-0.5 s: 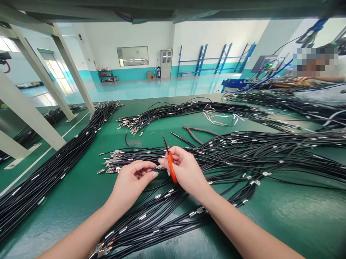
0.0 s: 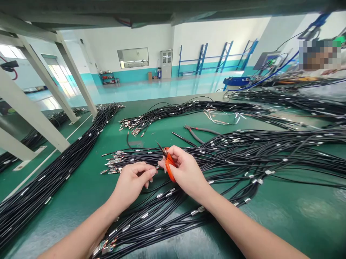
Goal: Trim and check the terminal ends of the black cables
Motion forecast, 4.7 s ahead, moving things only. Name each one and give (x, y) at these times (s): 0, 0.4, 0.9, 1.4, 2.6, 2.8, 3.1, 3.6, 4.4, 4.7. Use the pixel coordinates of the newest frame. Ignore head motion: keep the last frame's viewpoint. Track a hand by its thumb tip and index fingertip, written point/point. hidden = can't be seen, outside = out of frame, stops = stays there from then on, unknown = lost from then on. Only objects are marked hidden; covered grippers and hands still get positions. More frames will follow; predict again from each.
orange-handled scissors: (168, 161) (169, 162) (170, 164) (169, 164) (159, 178) (157, 191) (157, 194) (161, 160) (167, 161) (172, 160)
black cable with metal terminal: (155, 169) (155, 170) (156, 171) (156, 172) (131, 173) (122, 191) (127, 207) hidden hidden hidden
black cable with metal terminal: hidden hidden hidden hidden hidden hidden hidden (147, 157) (134, 153) (148, 166)
left hand: (156, 169)/(158, 175) (157, 168)/(157, 177) (157, 170)/(159, 174) (154, 171)/(160, 171) (135, 159)/(132, 143) (121, 180)/(124, 176) (118, 212)/(125, 209) (132, 225)/(130, 216) (117, 142)/(122, 142) (151, 169)/(159, 177)
right hand: (162, 162)/(166, 162) (162, 163)/(167, 162) (158, 165)/(167, 164) (157, 165)/(166, 164) (163, 180)/(158, 180) (163, 192)/(159, 195) (164, 194)/(161, 197) (165, 160)/(161, 161) (162, 163)/(165, 163) (158, 160)/(166, 158)

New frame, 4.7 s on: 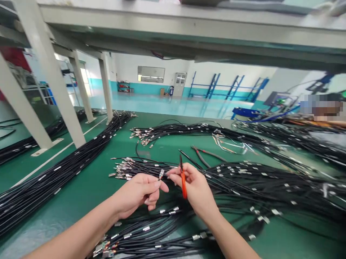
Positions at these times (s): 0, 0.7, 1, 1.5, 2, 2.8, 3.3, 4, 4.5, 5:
orange-handled scissors: (183, 178) (180, 181) (180, 182) (179, 183) (179, 183) (178, 183) (173, 185) (176, 183) (174, 186) (162, 205)
black cable with metal terminal: (160, 179) (163, 184) (162, 185) (162, 186) (162, 185) (159, 182) (159, 183) (159, 184) (140, 188) (129, 221)
left hand: (164, 182)/(169, 192) (165, 187)/(164, 190) (163, 187)/(163, 189) (162, 188)/(164, 184) (160, 189)/(164, 186) (160, 184)/(161, 182) (160, 184)/(163, 186) (160, 186)/(161, 185) (147, 174)/(146, 156) (119, 216)/(117, 232)
right hand: (170, 175)/(176, 175) (168, 179)/(177, 180) (168, 180)/(176, 181) (167, 183)/(175, 181) (167, 182)/(174, 182) (166, 179)/(171, 178) (164, 181)/(168, 181) (163, 178)/(170, 178) (165, 183)/(168, 183) (168, 208)/(165, 211)

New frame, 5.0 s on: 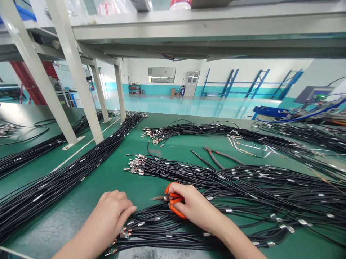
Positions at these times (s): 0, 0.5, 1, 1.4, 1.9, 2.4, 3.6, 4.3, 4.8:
orange-handled scissors: (172, 199) (181, 173) (193, 171) (189, 174) (200, 175) (197, 175) (214, 201) (216, 209) (216, 208)
black cable with metal terminal: hidden (166, 166) (160, 157) (162, 160) (182, 179) (179, 177) (183, 194) (184, 199) (184, 198)
left hand: (133, 204)/(131, 219) (132, 206)/(138, 212) (147, 185)/(149, 187) (152, 146)/(154, 147) (184, 181)/(185, 192) (180, 180)/(179, 187) (182, 194)/(184, 199) (181, 199)/(186, 204) (182, 199)/(186, 204)
right hand: (178, 202)/(175, 204) (187, 175)/(180, 174) (193, 171)/(190, 170) (184, 174)/(186, 175) (187, 170)/(193, 172) (185, 173)/(192, 174) (201, 201)/(213, 203) (203, 219)/(216, 208) (204, 212)/(218, 207)

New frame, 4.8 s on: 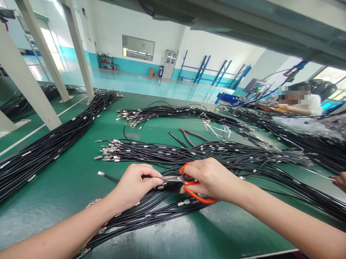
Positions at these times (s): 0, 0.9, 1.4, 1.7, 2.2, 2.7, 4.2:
orange-handled scissors: (190, 181) (189, 184) (188, 182) (187, 181) (185, 181) (184, 181) (174, 163)
black cable with metal terminal: (163, 178) (163, 181) (161, 179) (161, 178) (160, 177) (160, 175) (157, 162)
left hand: (161, 180)/(165, 183) (162, 182)/(165, 185) (160, 181)/(165, 182) (161, 180)/(164, 182) (161, 179)/(162, 180) (161, 177)/(162, 178) (156, 164)/(160, 158)
right hand: (180, 187)/(192, 180) (178, 195)/(187, 182) (178, 191)/(188, 181) (176, 189)/(188, 179) (175, 187)/(185, 178) (173, 185)/(187, 181) (162, 159)/(166, 165)

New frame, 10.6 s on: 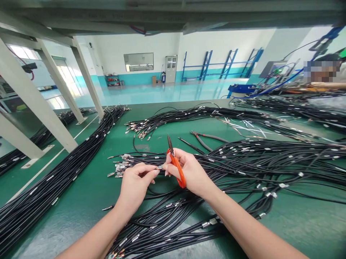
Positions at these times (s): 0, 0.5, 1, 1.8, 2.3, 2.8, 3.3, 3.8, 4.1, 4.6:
orange-handled scissors: (175, 163) (174, 163) (174, 163) (175, 161) (164, 181) (156, 190) (168, 171) (167, 172) (166, 173) (176, 163)
black cable with metal terminal: (159, 168) (159, 168) (158, 168) (157, 167) (137, 184) (128, 187) (137, 217) hidden hidden hidden
black cable with metal terminal: hidden hidden hidden hidden hidden hidden (139, 159) (141, 159) (141, 161) (159, 174)
left hand: (158, 170)/(160, 170) (159, 171)/(161, 170) (157, 166)/(159, 174) (159, 169)/(159, 169) (138, 174)/(136, 180) (128, 180)/(127, 184) (130, 219)/(134, 229) (142, 181)/(144, 177) (137, 150)/(141, 153) (159, 175)/(164, 181)
right hand: (163, 166)/(169, 164) (163, 166)/(168, 164) (162, 167)/(168, 164) (162, 163)/(168, 161) (157, 185)/(158, 182) (152, 193)/(154, 193) (153, 177)/(163, 171) (155, 178)/(161, 173) (153, 175)/(160, 172) (161, 162)/(169, 160)

